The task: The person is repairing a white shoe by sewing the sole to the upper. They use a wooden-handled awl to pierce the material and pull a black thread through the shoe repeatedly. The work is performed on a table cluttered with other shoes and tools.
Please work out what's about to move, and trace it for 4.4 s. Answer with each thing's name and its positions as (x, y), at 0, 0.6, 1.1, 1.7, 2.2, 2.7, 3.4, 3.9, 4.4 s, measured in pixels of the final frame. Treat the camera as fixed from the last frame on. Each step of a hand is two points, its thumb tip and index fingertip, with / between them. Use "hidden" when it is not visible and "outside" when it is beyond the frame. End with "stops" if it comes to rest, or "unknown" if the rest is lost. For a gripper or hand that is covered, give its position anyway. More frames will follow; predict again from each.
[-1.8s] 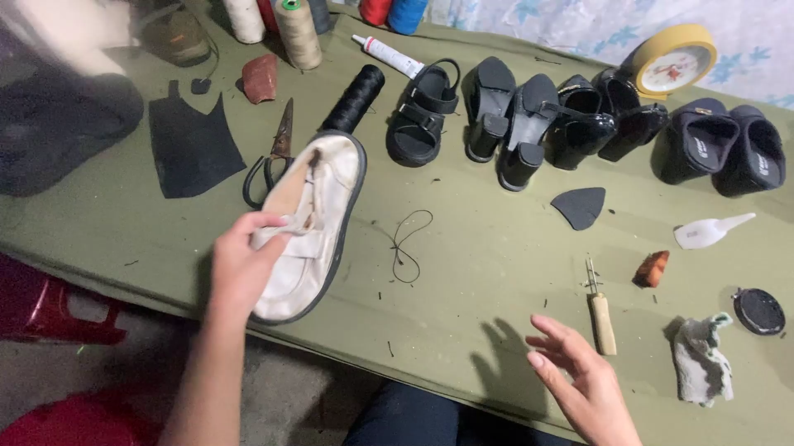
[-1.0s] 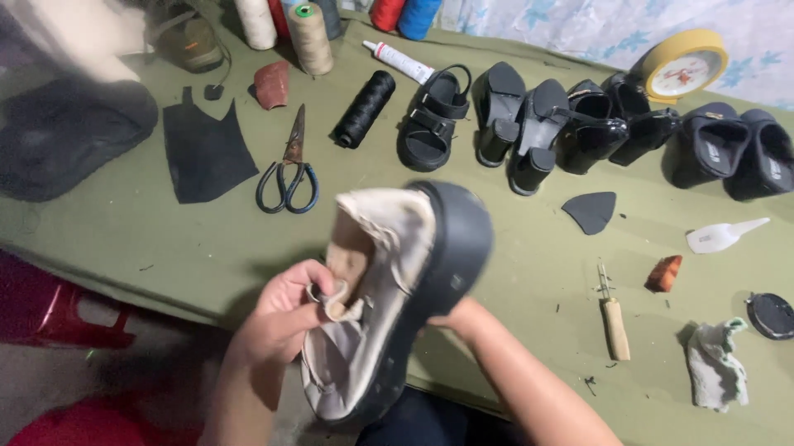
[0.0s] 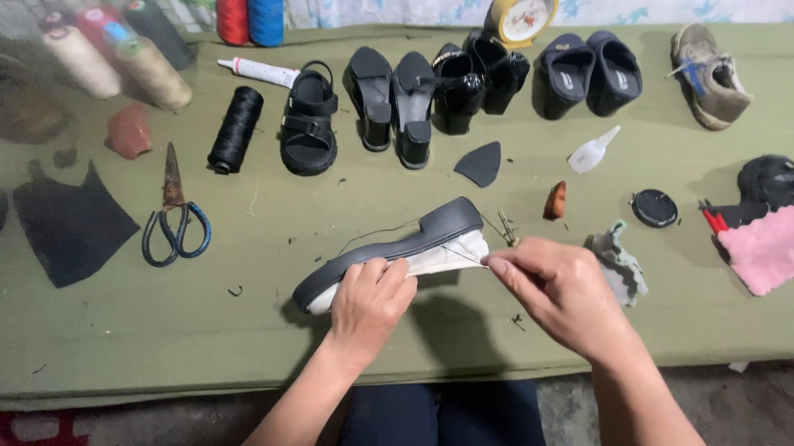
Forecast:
white shoe with black sole: (391, 254) (402, 270) (404, 275) (394, 253) (390, 243) (387, 239) (390, 252) (384, 251) (380, 248)
wooden-handled awl: (510, 232) (510, 232) (510, 232) (510, 232) (513, 247) (487, 253) (461, 236) (453, 225) (451, 227)
length of black thread: (465, 254) (446, 317) (470, 343) (415, 314) (405, 302) (396, 299) (356, 302) (212, 272) (213, 302)
left hand: (388, 266)/(394, 299) (418, 287)/(420, 303) (450, 298)/(442, 293) (430, 245)/(427, 255) (414, 230)/(420, 229) (391, 225)/(405, 215) (339, 211)/(359, 202) (112, 246)/(117, 226) (247, 275)/(225, 245)
right hand: (495, 267)/(489, 265) (443, 367)/(445, 366) outside (446, 410)/(439, 418) (515, 273)/(528, 247) (485, 280)/(490, 252) (439, 255)/(440, 233) (437, 247)/(438, 224) (433, 240)/(435, 215)

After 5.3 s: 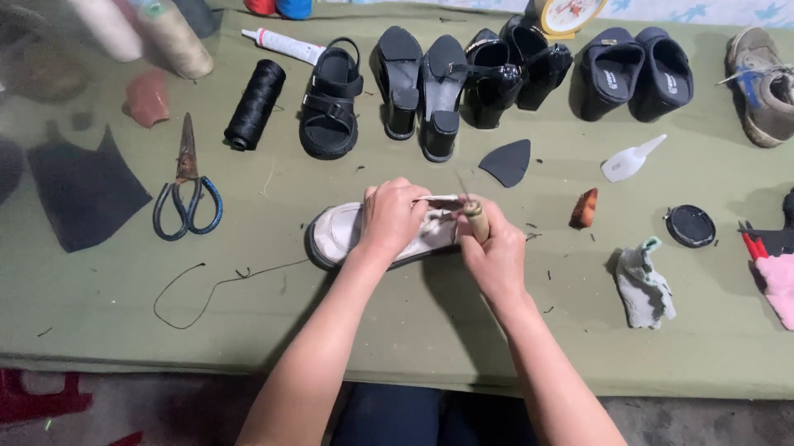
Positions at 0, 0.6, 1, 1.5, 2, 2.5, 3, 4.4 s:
white shoe with black sole: (399, 230) (417, 250) (414, 255) (423, 270) stops
wooden-handled awl: (474, 213) (481, 236) (478, 228) (504, 281) (483, 284) (480, 281) (479, 279) (476, 276)
left hand: (424, 201)/(430, 198) (437, 214)/(447, 217) (432, 224)/(442, 224) (459, 238)/(442, 249) (453, 237)/(448, 240) (451, 233)/(449, 238) (451, 233)/(450, 237) (442, 244)/(453, 240)
right hand: (464, 221)/(459, 203) (489, 254)/(481, 225) (483, 248)/(482, 227) (505, 293)/(507, 283) (486, 304)/(489, 276) (483, 300)/(485, 273) stops

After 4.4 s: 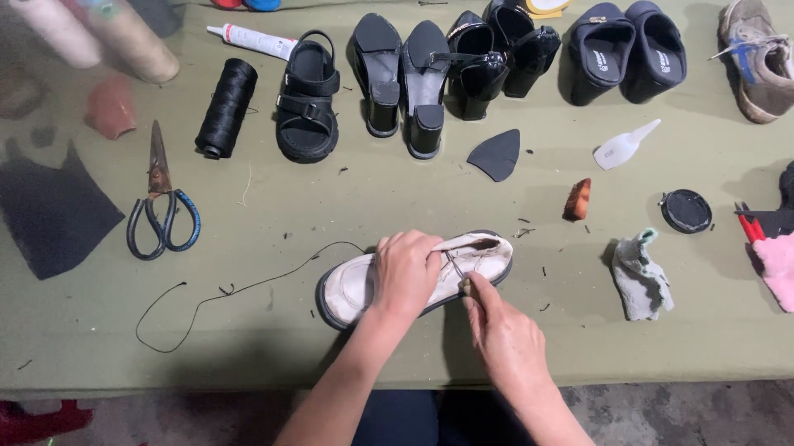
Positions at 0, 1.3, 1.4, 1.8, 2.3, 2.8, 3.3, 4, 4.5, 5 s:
white shoe with black sole: (414, 278) (434, 311) (437, 313) (441, 319) (437, 319) (430, 314) (435, 312) (434, 315) (434, 307) (438, 304)
wooden-handled awl: (466, 284) (485, 347) (485, 352) (489, 357) (477, 357) (476, 353) (475, 351) (476, 350) (474, 344) (474, 336)
length of black thread: (211, 299) (211, 299) (211, 299) (211, 299) (211, 299) (230, 294) (233, 296) (235, 296) (241, 295) (241, 305)
left hand: (430, 251)/(441, 246) (483, 328)/(472, 325) (485, 334)/(475, 330) (489, 345)/(478, 337) (452, 311)/(465, 287) (446, 294)/(441, 310) (444, 293)/(455, 297) (427, 289)/(425, 289) (443, 270)/(440, 291) (427, 283)/(426, 299)
right hand: (469, 305)/(474, 277) (474, 350)/(478, 335) (476, 354)/(480, 340) (474, 361)/(478, 352) (471, 363)/(472, 358) (470, 361)/(477, 364) (468, 359)/(477, 365) (469, 359)/(479, 366) (469, 355)/(472, 348) (469, 351)/(469, 332)

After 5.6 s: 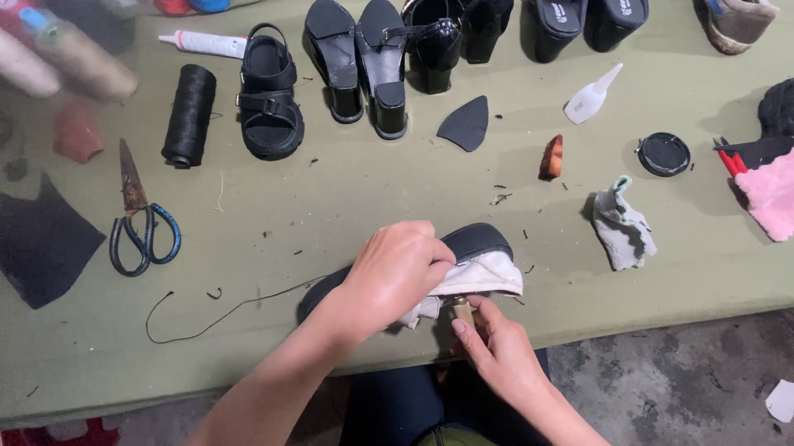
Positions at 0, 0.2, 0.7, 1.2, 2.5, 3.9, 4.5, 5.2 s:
white shoe with black sole: (416, 280) (415, 282) (417, 285) (416, 282) (398, 269) stops
wooden-handled awl: (463, 311) (464, 311) (465, 313) (464, 312) (446, 275) (450, 277) (452, 279) (455, 287)
length of black thread: (236, 310) (237, 315) (237, 319) (236, 319) (222, 327) stops
left hand: (426, 259)/(421, 284) (439, 245)/(446, 270) (416, 232)/(434, 248) (414, 254)/(424, 262) (421, 254)/(410, 251) (410, 223)/(400, 228) (419, 230)/(412, 218) (408, 230)/(413, 229)
right hand: (457, 324)/(460, 306) (459, 325)/(462, 311) (460, 327)/(464, 313) (458, 325)/(463, 308) (442, 291)/(451, 263) (451, 283)/(447, 269) (450, 289)/(450, 275) (456, 303)/(455, 280)

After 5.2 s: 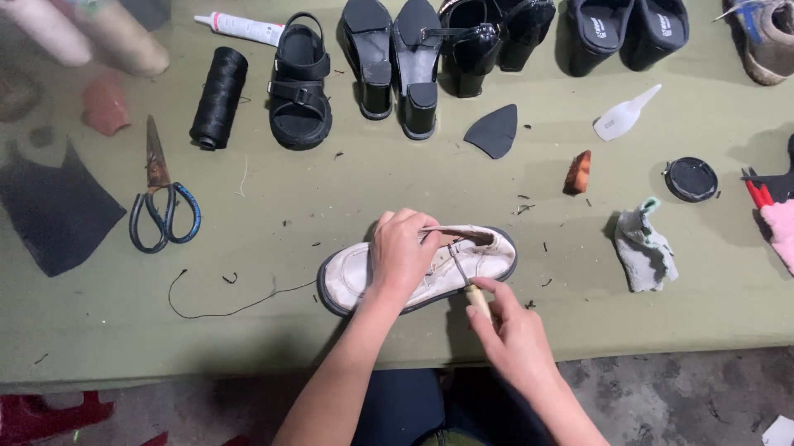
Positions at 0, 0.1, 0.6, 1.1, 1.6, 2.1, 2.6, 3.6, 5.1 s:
wooden-handled awl: (474, 294) (474, 294) (478, 293) (480, 293) (479, 291) (478, 291) (483, 289) (486, 285) (496, 282)
right hand: (475, 310)/(474, 287) (475, 311)/(475, 285) (476, 309)/(475, 281) (480, 306)/(477, 286) (477, 297)/(474, 286) (476, 300)/(472, 287) (485, 303)/(491, 284) (491, 301)/(495, 280) (503, 303)/(502, 283)

